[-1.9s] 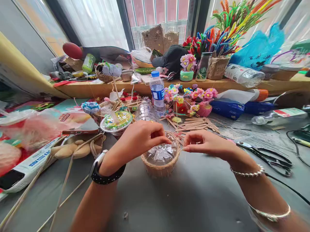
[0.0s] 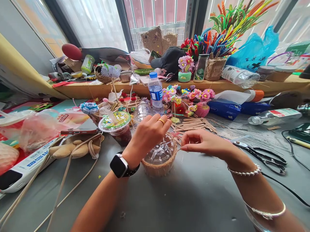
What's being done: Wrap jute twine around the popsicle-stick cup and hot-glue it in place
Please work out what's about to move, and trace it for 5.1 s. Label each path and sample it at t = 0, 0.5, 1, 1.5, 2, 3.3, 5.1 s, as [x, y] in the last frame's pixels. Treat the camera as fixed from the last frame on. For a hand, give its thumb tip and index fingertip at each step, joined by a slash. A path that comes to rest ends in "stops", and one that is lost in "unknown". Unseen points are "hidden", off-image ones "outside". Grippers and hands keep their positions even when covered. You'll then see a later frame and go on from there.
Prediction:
popsicle-stick covered plastic cup: [159, 158] [159, 158] [164, 151] [164, 149] [165, 151] [167, 150] [162, 153]
jute twine: [179, 148] [178, 146] [172, 141] [178, 143] [180, 153] [178, 151] [178, 140]
left hand: [164, 123]/[166, 126] [168, 128]/[161, 132] [174, 155]/[155, 136] [170, 162]/[156, 134] [162, 164]/[169, 134] [176, 164]/[177, 134] [177, 143]/[173, 148]
right hand: [181, 149]/[184, 149] [181, 148]/[184, 149] [172, 143]/[177, 144] [178, 145]/[183, 146] [182, 154]/[185, 153] [180, 152]/[184, 151] unknown

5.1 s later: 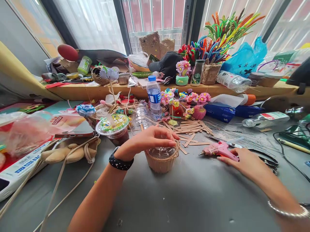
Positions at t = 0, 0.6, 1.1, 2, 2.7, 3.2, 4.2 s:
pink hot glue gun: hidden [221, 142] [215, 146] [215, 148] [218, 146] [218, 145] [218, 142]
left hand: [177, 145]/[173, 150] [172, 142]/[168, 146] [169, 138]/[166, 142] [170, 139]/[167, 143] [172, 141]/[167, 145] stops

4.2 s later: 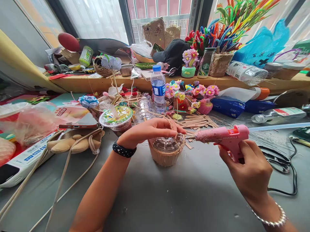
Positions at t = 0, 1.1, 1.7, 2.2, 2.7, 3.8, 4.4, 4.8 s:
jute twine: [184, 136] [184, 137] [184, 138] [185, 138] [184, 138] [187, 144] [189, 147] [187, 143]
pink hot glue gun: [228, 137] [227, 134] [225, 133] [227, 137] [229, 147] hidden hidden hidden
left hand: [179, 134]/[175, 139] [178, 135]/[174, 140] [178, 136]/[173, 141] [178, 135]/[175, 140] [179, 135]/[174, 139] [175, 165]/[181, 130] [168, 158]/[181, 131] [169, 158]/[181, 132]
right hand: [223, 146]/[231, 152] [221, 144]/[228, 148] [217, 141]/[227, 146] [222, 144]/[232, 152] [229, 147]/[240, 147] [187, 142]/[195, 146] [191, 144]/[195, 145] [190, 142]/[193, 144]

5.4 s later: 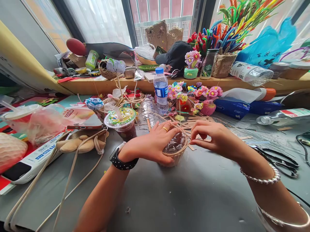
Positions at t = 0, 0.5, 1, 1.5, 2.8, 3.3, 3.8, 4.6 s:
jute twine: [188, 144] [188, 143] [189, 141] [189, 140] [188, 135] [188, 135] [187, 146] [187, 146]
left hand: [172, 160]/[183, 134] [183, 151]/[184, 135] [183, 152]/[184, 133] [184, 153]/[184, 132] [182, 152]/[184, 131] [178, 158]/[178, 128] [165, 159]/[185, 134] [182, 152]/[183, 134]
right hand: [191, 141]/[194, 142] [191, 142]/[193, 142] [192, 141]/[194, 142] [191, 139]/[193, 140] [188, 134]/[191, 136] [189, 134]/[193, 136] [189, 146]/[192, 147] [188, 147]/[190, 147]

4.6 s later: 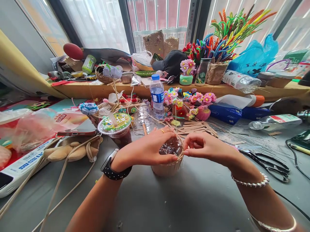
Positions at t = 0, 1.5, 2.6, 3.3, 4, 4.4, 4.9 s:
popsicle-stick covered plastic cup: [168, 155] [169, 154] [170, 155] [170, 155] [171, 154] [171, 154] [170, 161]
jute twine: [183, 153] [182, 152] [187, 144] [187, 141] [184, 137] [184, 137] [192, 142]
right hand: [183, 154]/[186, 154] [183, 153]/[186, 153] [189, 137]/[194, 139] [189, 137]/[193, 139] [184, 134]/[186, 136] [184, 134]/[187, 136] [197, 130]/[199, 133]

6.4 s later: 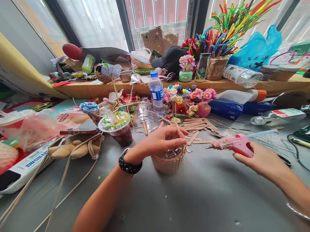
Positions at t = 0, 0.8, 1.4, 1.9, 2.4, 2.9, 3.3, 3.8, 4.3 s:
pink hot glue gun: hidden [223, 148] [222, 149] [225, 149] [227, 148] [227, 147] [228, 146] stops

